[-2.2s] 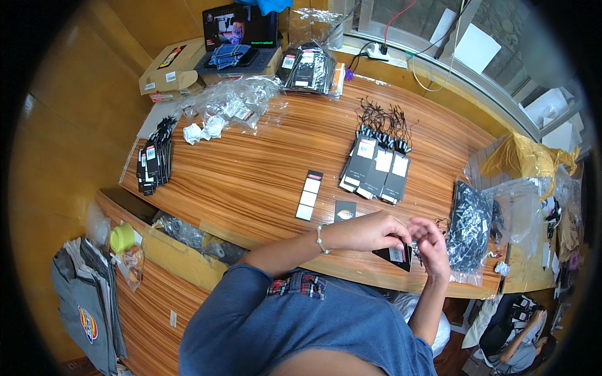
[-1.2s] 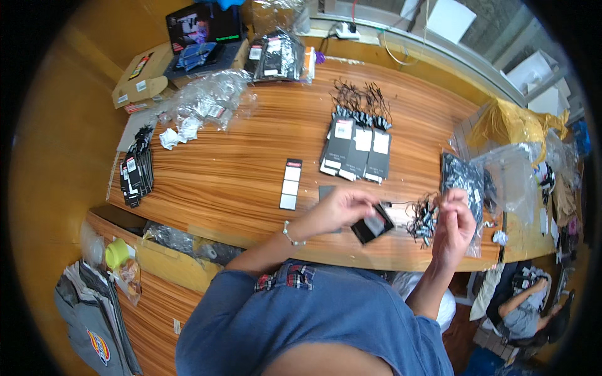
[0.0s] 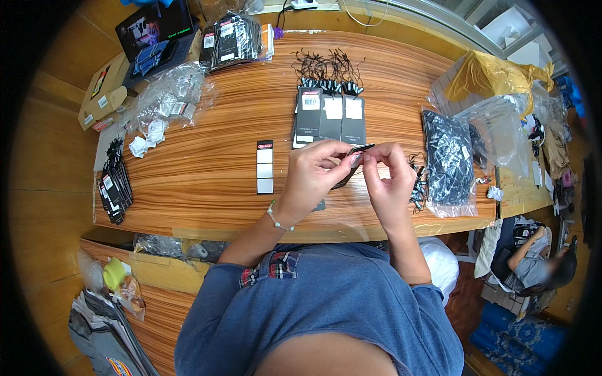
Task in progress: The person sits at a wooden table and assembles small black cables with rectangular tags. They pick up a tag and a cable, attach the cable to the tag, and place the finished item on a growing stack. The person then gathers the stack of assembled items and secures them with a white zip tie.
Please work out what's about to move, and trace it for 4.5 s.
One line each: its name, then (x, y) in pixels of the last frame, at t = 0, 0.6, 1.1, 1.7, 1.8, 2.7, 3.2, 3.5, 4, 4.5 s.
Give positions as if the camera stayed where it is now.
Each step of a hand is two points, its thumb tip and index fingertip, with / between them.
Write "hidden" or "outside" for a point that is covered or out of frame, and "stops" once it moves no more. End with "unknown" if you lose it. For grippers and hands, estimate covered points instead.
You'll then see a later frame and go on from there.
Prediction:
black hang tag with barcode sticker: (352, 162) (353, 159) (357, 159) (360, 156) (362, 157) (361, 158) (361, 161) (344, 135) (367, 167) (356, 183)
black cord with plastic seal: (363, 154) (354, 180) (360, 176) (359, 180) (363, 173) (361, 178) (364, 179) (348, 177) (380, 167) (363, 179)
left hand: (352, 158)/(353, 149) (355, 161)/(356, 155) (357, 163)/(358, 157) (353, 165)/(357, 158) (353, 166)/(357, 159) (358, 161)/(359, 150) (359, 165)/(364, 155) (353, 165)/(363, 155) (354, 174)/(363, 168) (312, 157)/(308, 126)
right hand: (369, 155)/(372, 156) (370, 161)/(381, 148) (371, 161)/(378, 149) (368, 163)/(375, 151) (371, 165)/(374, 152) (373, 161)/(382, 156) (373, 159)/(380, 155) (374, 160)/(373, 146) (411, 143)/(406, 144) (416, 159)/(418, 143)

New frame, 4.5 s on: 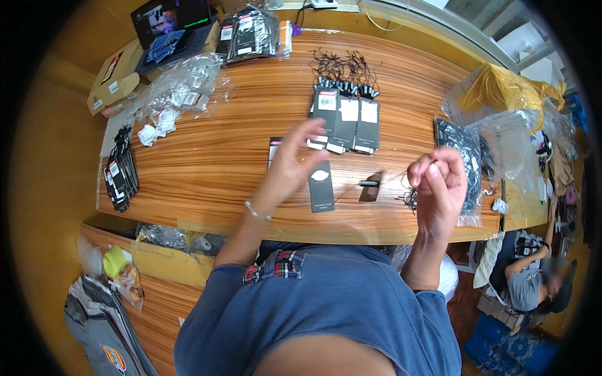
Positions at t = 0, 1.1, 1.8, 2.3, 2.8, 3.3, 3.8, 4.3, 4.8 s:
black hang tag with barcode sticker: (371, 187) (348, 192) (367, 190) (359, 190) (375, 182) (358, 188) (374, 200) (357, 192) (343, 188)
black cord with plastic seal: (378, 183) (366, 173) (381, 165) (383, 166) (384, 163) (383, 154) (384, 165) (378, 153) (388, 156)
narrow tag with white panels and red logo: (274, 154) (357, 169) (381, 168) (341, 155) (368, 167) (367, 161) (369, 168) stops
left hand: (326, 158)/(323, 127) (352, 164)/(352, 150) (369, 174)/(374, 165) (358, 180)/(367, 177) (352, 169)/(351, 171) (351, 167)/(356, 161) (361, 181)/(352, 169) (372, 195)/(372, 152) (350, 167)/(353, 162)
right hand: (430, 168)/(434, 152) (374, 171)/(385, 155) (381, 168)/(389, 150) (403, 154)/(400, 155) (425, 149)/(416, 149) (417, 146)/(408, 148) (413, 156)/(404, 158) (396, 145)/(390, 146) (437, 141)/(429, 138)

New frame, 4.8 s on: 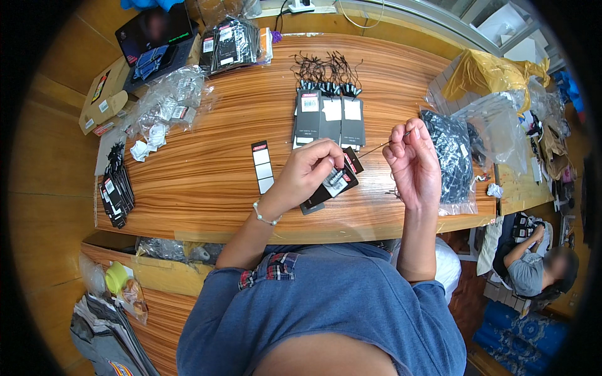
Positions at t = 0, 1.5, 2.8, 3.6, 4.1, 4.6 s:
black hang tag with barcode sticker: (331, 186) (336, 187) (364, 212) (338, 118) (329, 119) (329, 119)
black cord with plastic seal: (373, 150) (350, 169) (332, 156) (336, 56) hidden hidden
left hand: (337, 164)/(339, 160) (344, 173)/(346, 164) (316, 127)/(321, 122) (332, 1)/(332, 1) (299, 63)/(290, 63) (296, 72)/(296, 67)
right hand: (419, 130)/(411, 128) (357, 169)/(364, 153) (349, 184)/(344, 176) (339, 100)/(342, 95) (365, 89)/(366, 87) (350, 82)/(344, 82)

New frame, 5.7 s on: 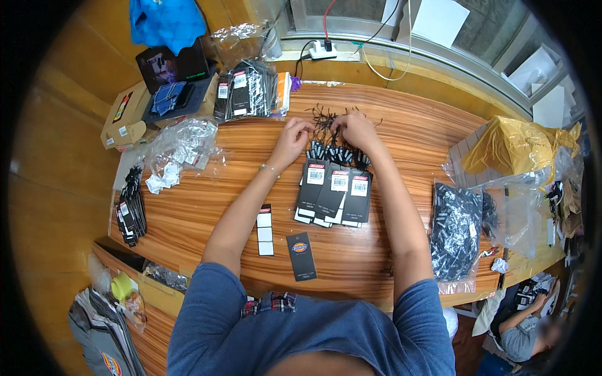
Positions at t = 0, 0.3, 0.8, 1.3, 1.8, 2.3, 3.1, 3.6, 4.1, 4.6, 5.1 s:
left hand: (304, 131)/(310, 128) (305, 130)/(310, 128) (308, 132)/(314, 126) (317, 120)/(322, 118) (320, 114)/(323, 106) (313, 139)/(311, 132) (297, 135)/(295, 127) (322, 124)/(315, 114) (327, 113)/(315, 109) (316, 126)/(317, 124) (320, 115)/(328, 113)
right hand: (343, 129)/(335, 127) (345, 124)/(335, 121) (352, 111)/(347, 108) (380, 137)/(372, 134) (378, 128)/(372, 125) (367, 132)/(363, 129) (392, 127)/(389, 124) stops

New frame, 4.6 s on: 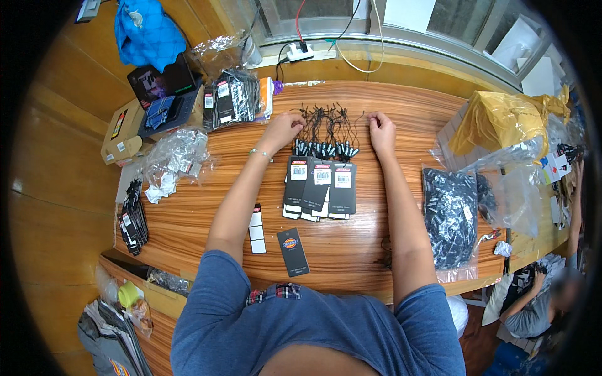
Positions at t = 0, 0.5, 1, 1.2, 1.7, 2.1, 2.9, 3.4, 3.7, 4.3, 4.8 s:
left hand: (300, 125)/(301, 123) (304, 115)/(312, 111) (303, 118)/(313, 116) (306, 115)/(316, 112) (297, 117)/(297, 116) (320, 124)/(303, 126) (318, 110)/(304, 109) (321, 119)/(307, 118) (321, 117)/(312, 116) (319, 114)/(321, 113) (334, 123)/(325, 115)

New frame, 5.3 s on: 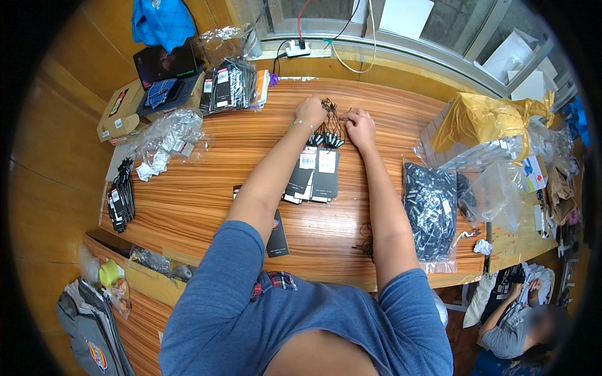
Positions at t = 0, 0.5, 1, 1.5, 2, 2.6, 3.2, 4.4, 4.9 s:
black hang tag with barcode sticker: (303, 170) (303, 170) (303, 170) (303, 170) (306, 175) (310, 181) (303, 170) stops
left hand: (323, 110)/(317, 104) (321, 106)/(321, 102) (293, 107)/(295, 107) (332, 122)/(307, 113) (336, 122)/(310, 112) (313, 122)/(312, 120) (315, 116)/(317, 121) (318, 104)/(323, 102) (323, 104)/(328, 100)
right hand: (349, 121)/(343, 119) (340, 123)/(334, 117) (341, 123)/(334, 117) (343, 120)/(334, 117) (345, 118)/(335, 114) (345, 116)/(340, 114) (348, 117)/(343, 115) (340, 121)/(337, 124) (322, 92)/(328, 89)

